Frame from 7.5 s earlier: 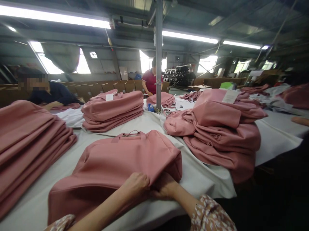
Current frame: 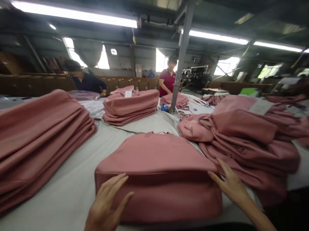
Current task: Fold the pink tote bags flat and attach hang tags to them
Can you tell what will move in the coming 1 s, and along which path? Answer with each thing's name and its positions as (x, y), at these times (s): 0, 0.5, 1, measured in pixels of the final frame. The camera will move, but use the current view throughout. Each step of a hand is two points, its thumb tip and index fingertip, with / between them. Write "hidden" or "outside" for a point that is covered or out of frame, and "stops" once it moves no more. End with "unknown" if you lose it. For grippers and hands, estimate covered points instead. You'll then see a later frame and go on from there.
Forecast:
left hand: (129, 198)/(128, 183) (155, 187)/(166, 183) (158, 190)/(156, 187)
right hand: (210, 173)/(214, 160) (210, 188)/(221, 180) (206, 183)/(213, 169)

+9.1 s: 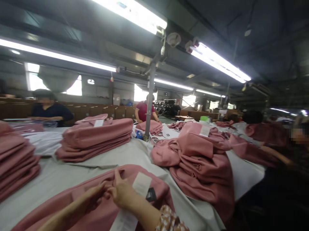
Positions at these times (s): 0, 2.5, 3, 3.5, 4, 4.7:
white paper hang tag: (134, 199) (69, 208) (48, 223) (73, 190) (62, 183) (42, 192)
right hand: (113, 190)/(118, 169) (82, 206)/(81, 204) (88, 190)/(75, 191) (90, 184)/(93, 182) (84, 173)/(90, 173) (71, 194)/(76, 181)

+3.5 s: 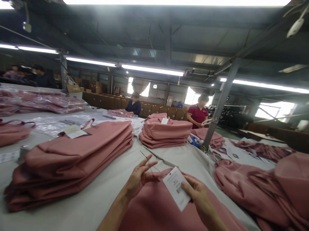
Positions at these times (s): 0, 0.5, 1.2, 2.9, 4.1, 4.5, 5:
pink tote bag: (169, 209) (169, 209) (169, 209) (175, 214) (169, 213) (168, 203) (167, 204)
white paper hang tag: (177, 188) (168, 174) (153, 172) (168, 155) stops
left hand: (154, 167)/(153, 156) (165, 188)/(152, 154) (155, 172)/(154, 161) (156, 170)/(155, 166) outside outside outside
right hand: (178, 184)/(174, 180) (173, 169)/(171, 169) (160, 181)/(161, 170) unknown

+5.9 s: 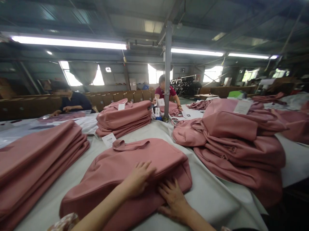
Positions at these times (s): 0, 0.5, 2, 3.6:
pink tote bag: (130, 180) (129, 180) (137, 180) (127, 185)
left hand: (148, 182)/(155, 174) (164, 180)/(169, 169) (183, 203)/(182, 197) outside/(81, 219)
right hand: (159, 214)/(155, 189) (160, 211)/(155, 186) (179, 196)/(174, 182) unknown

